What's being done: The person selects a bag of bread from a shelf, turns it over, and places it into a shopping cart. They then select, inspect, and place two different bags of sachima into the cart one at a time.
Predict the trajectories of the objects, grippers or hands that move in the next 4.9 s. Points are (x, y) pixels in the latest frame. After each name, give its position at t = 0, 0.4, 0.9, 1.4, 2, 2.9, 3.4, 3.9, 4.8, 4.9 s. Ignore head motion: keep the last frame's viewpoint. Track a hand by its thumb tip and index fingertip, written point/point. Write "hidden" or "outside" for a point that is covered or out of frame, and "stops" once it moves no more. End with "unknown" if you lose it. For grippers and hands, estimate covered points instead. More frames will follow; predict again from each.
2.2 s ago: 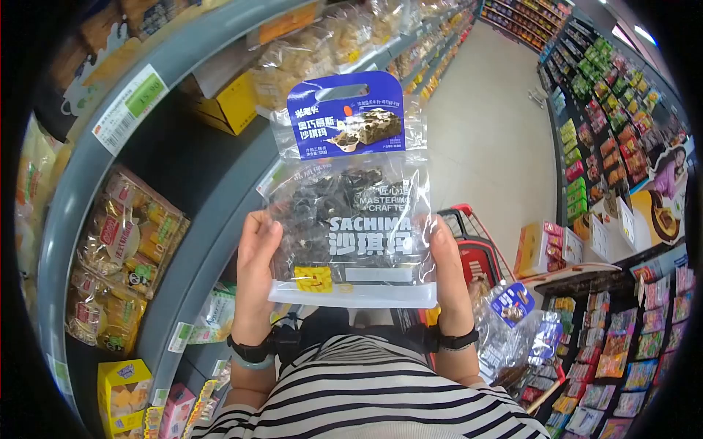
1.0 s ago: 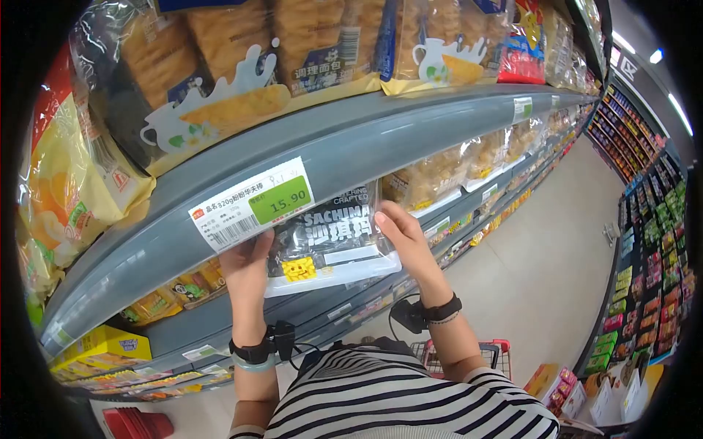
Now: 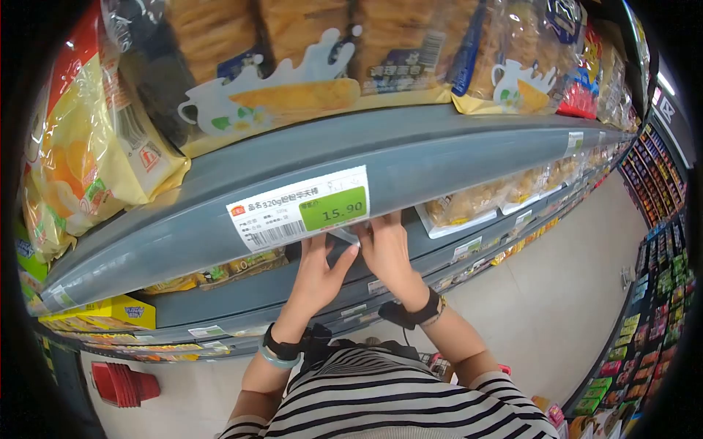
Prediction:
blue-topped bag of dark sachima: (344, 233) hidden hidden hidden hidden hidden hidden hidden (319, 185) (319, 185)
orange-topped bag of golden sachima: (459, 204) (459, 204) (459, 204) (459, 204) (459, 204) (478, 201) (484, 217) (498, 282) (528, 408) (524, 423)
left hand: (355, 252)/(327, 209) (354, 216)/(330, 184) (345, 170)/(339, 161) (383, 169)/(378, 162) (386, 163)/(383, 152) (450, 232)/(438, 193) (444, 260)/(436, 204) (436, 290)/(457, 271) (470, 395)/(492, 373) (469, 410)/(490, 389)
right hand: (361, 228)/(364, 200) (348, 196)/(347, 173) (351, 209)/(349, 188) (383, 212)/(392, 190) (426, 226)/(440, 205) (520, 219)/(518, 207) (530, 231)/(517, 218) (521, 275)/(516, 253) outside outside

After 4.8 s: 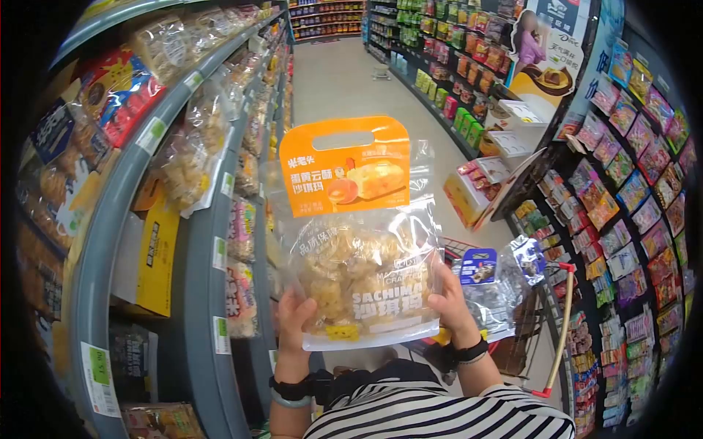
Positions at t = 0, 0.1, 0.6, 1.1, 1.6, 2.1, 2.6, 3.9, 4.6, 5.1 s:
orange-topped bag of golden sachima: (356, 241) (379, 244) (444, 250) (452, 246) (441, 244) (440, 244) (439, 242) (429, 233) (432, 246) (420, 245)
left hand: (312, 303)/(311, 271) (333, 306)/(330, 275) (392, 301)/(377, 272) (393, 280)/(390, 257) (378, 283)/(379, 263) (379, 282)/(380, 265) unknown
right hand: (427, 301)/(419, 254) (445, 302)/(436, 260) (491, 300)/(484, 268) (496, 285)/(490, 262) (491, 281)/(488, 254) (487, 281)/(483, 257) (484, 278)/(480, 254) (479, 265)/(472, 245) (479, 276)/(472, 258) unknown

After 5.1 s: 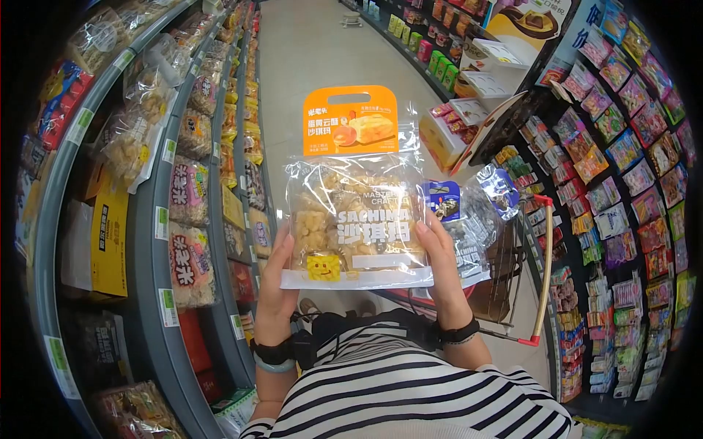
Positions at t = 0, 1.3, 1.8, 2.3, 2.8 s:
orange-topped bag of golden sachima: (354, 191) (356, 194) (353, 191) (351, 190) (338, 215)
left hand: (288, 239)/(300, 219) (286, 237)/(300, 223) (285, 246)/(291, 221) (297, 248)/(300, 223) (302, 227)/(305, 226)

